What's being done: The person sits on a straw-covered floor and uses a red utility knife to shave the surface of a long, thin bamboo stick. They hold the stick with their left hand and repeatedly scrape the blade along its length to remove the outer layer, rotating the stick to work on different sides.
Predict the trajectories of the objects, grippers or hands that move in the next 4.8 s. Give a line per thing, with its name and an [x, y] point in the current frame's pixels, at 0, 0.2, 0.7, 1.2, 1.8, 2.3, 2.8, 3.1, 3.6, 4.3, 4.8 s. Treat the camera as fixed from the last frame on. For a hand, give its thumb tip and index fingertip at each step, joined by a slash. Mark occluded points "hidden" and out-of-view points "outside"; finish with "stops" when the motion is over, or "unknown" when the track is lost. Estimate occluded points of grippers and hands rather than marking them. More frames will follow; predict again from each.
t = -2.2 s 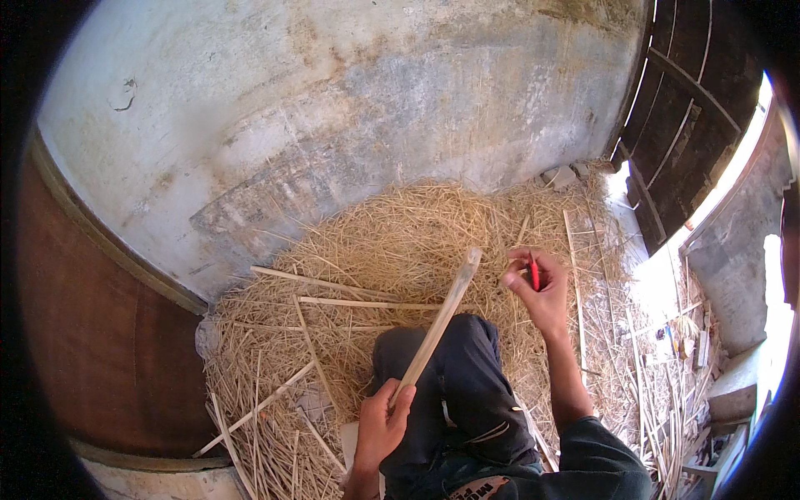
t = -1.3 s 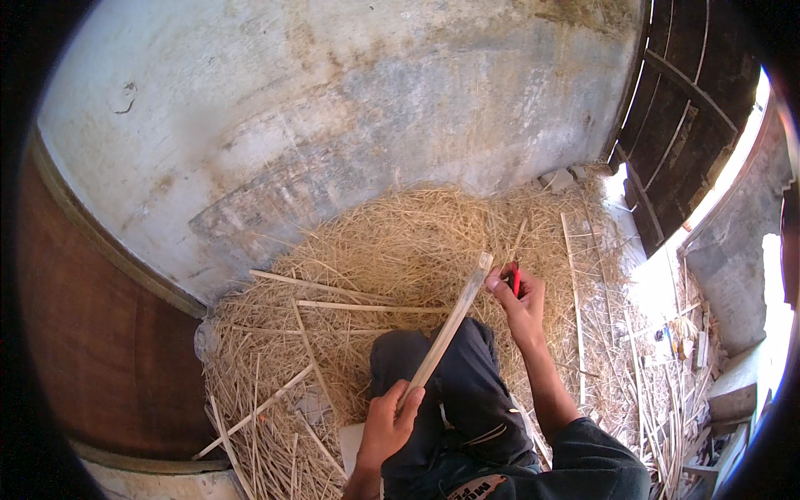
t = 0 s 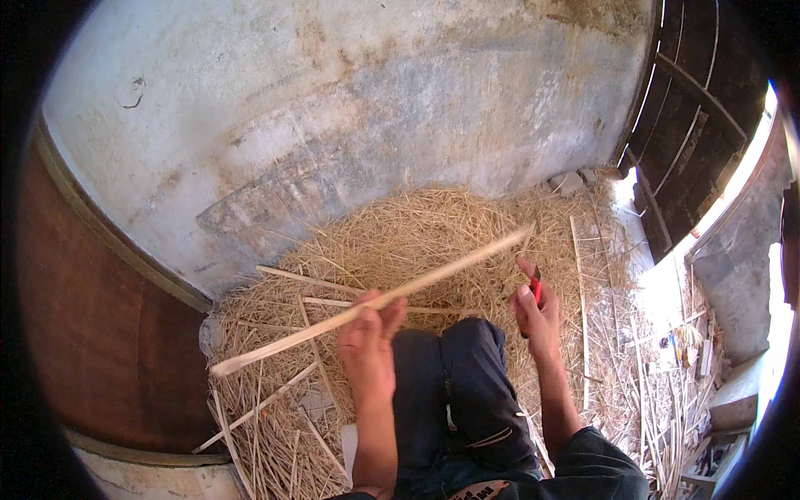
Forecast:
long thin bamboo stick: [375, 304] [432, 321] [512, 311] [486, 216] [482, 217] [482, 214] [475, 218] [501, 272] [506, 243] [486, 208] [484, 206]
red utility knife: [535, 291] [540, 301] [568, 255] [498, 325] [467, 349] [465, 345] [463, 343] [552, 233] [514, 278] [459, 355] [462, 352]
left hand: [370, 311]/[376, 293] [432, 324]/[431, 303] [429, 392]/[455, 397] [427, 365]/[446, 378] [463, 366]/[438, 344] [454, 352]/[443, 359] [444, 359]/[441, 374] [443, 392]/[444, 409] [446, 373]/[449, 384] [459, 360]/[451, 359] [452, 353]/[455, 356]
right hand: [527, 282]/[520, 267] [548, 271]/[527, 268] [565, 225]/[546, 238] [483, 333]/[493, 308] [463, 360]/[462, 334] [461, 358]/[460, 332] [462, 353]/[460, 332] [539, 239]/[540, 230] [482, 283]/[478, 274] [456, 364]/[456, 342] [458, 359]/[460, 338]

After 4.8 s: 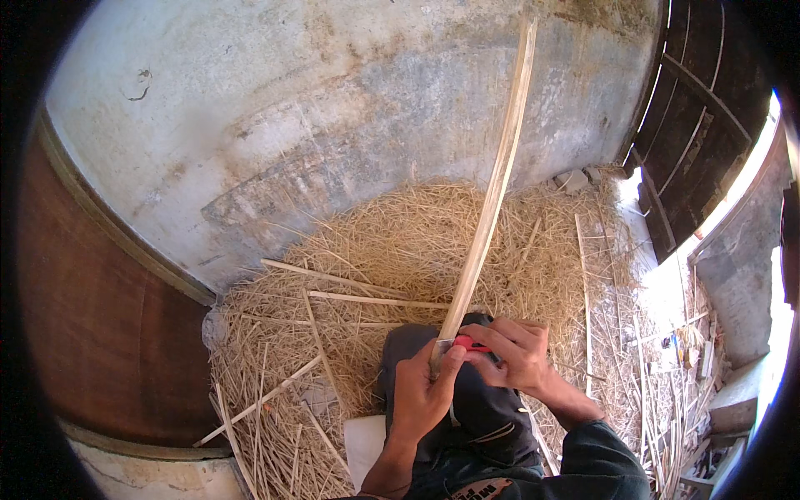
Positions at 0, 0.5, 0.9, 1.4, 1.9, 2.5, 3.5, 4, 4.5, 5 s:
long thin bamboo stick: [494, 200] [491, 200] [525, 240] [500, 199] [504, 203] [513, 254] [515, 223] [501, 209] [489, 200] [504, 202]
red utility knife: [470, 345] [474, 334] [541, 250] [474, 343] [475, 340] [550, 236] [525, 279] [505, 296] [476, 340] [483, 334]
left hand: [461, 346]/[462, 349] [455, 355]/[457, 362] [459, 377]/[460, 389] [465, 351]/[463, 357] [456, 348]/[458, 358] [453, 385]/[453, 397] [457, 348]/[464, 354] [460, 345]/[466, 355] [475, 344]/[459, 340] [467, 349]/[462, 362]
right hand: [466, 353]/[468, 331] [474, 330]/[478, 313] [537, 255]/[534, 249] [467, 352]/[471, 330] [465, 351]/[472, 329] [538, 239]/[542, 233] [489, 283]/[489, 269] [492, 311]/[493, 288] [472, 351]/[472, 327] [479, 340]/[483, 320]

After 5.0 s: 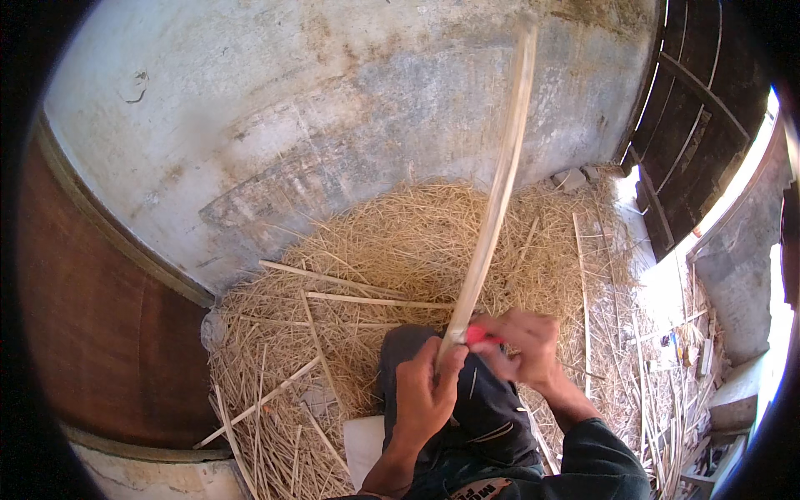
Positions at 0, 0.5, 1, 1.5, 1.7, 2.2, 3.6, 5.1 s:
long thin bamboo stick: [498, 203] [520, 272] [377, 213] [432, 198] [445, 191] [446, 183] [487, 199] [495, 253]
red utility knife: [479, 335] [572, 208] [503, 332] [508, 354] [557, 318] [501, 354] [475, 339] [544, 231]
left hand: [463, 350]/[458, 362] [454, 394]/[447, 407] [385, 354]/[389, 373] [412, 345]/[415, 364] [418, 346]/[420, 364] [422, 343]/[431, 352] [459, 349]/[453, 355] [442, 381]/[438, 396]
right hand: [474, 341]/[479, 321] [561, 208]/[563, 200] [486, 349]/[495, 330] [496, 359]/[498, 352] [538, 316]/[537, 311] [481, 373]/[488, 357] [465, 354]/[470, 326] [539, 235]/[530, 236]

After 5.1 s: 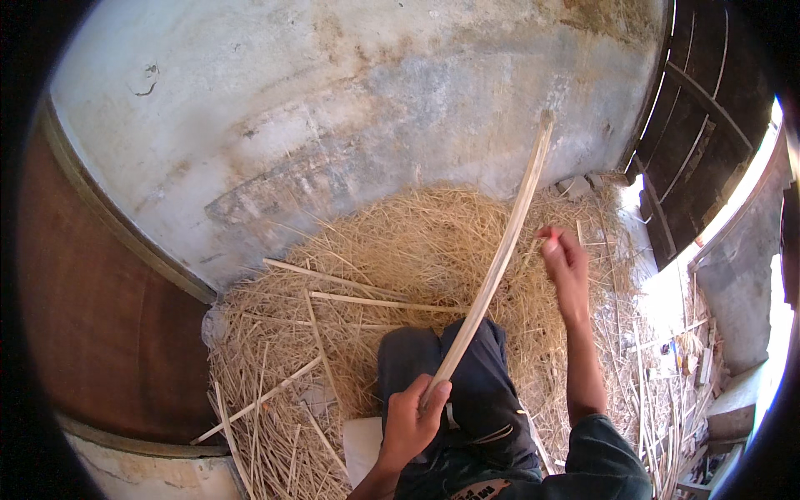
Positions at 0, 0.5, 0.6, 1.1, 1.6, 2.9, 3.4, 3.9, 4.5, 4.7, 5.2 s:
long thin bamboo stick: [502, 256] [512, 228] [512, 221] [499, 214] [502, 210] [465, 256] [478, 218] [491, 212] [497, 220] [492, 251] [485, 272]
red utility knife: [551, 236] [519, 293] [518, 293] [475, 332] [477, 331] [546, 247] [489, 326] [466, 340] [479, 327] [510, 285] [527, 230]
left hand: [448, 382]/[442, 397] [454, 350]/[458, 356] [455, 346]/[457, 352] [458, 340]/[451, 337] [458, 338]/[451, 344] [430, 377]/[432, 385] [444, 350]/[442, 355] [454, 346]/[446, 343] [450, 353]/[447, 353] [450, 365]/[447, 368] [441, 389]/[438, 394]
right hand: [546, 240]/[537, 241] [484, 296]/[486, 277] [484, 298]/[488, 277] [467, 343]/[472, 319] [469, 342]/[474, 318] [539, 246]/[542, 240] [475, 335]/[480, 314] [458, 351]/[460, 328] [472, 334]/[475, 312] [489, 297]/[495, 278] [525, 220]/[530, 212]

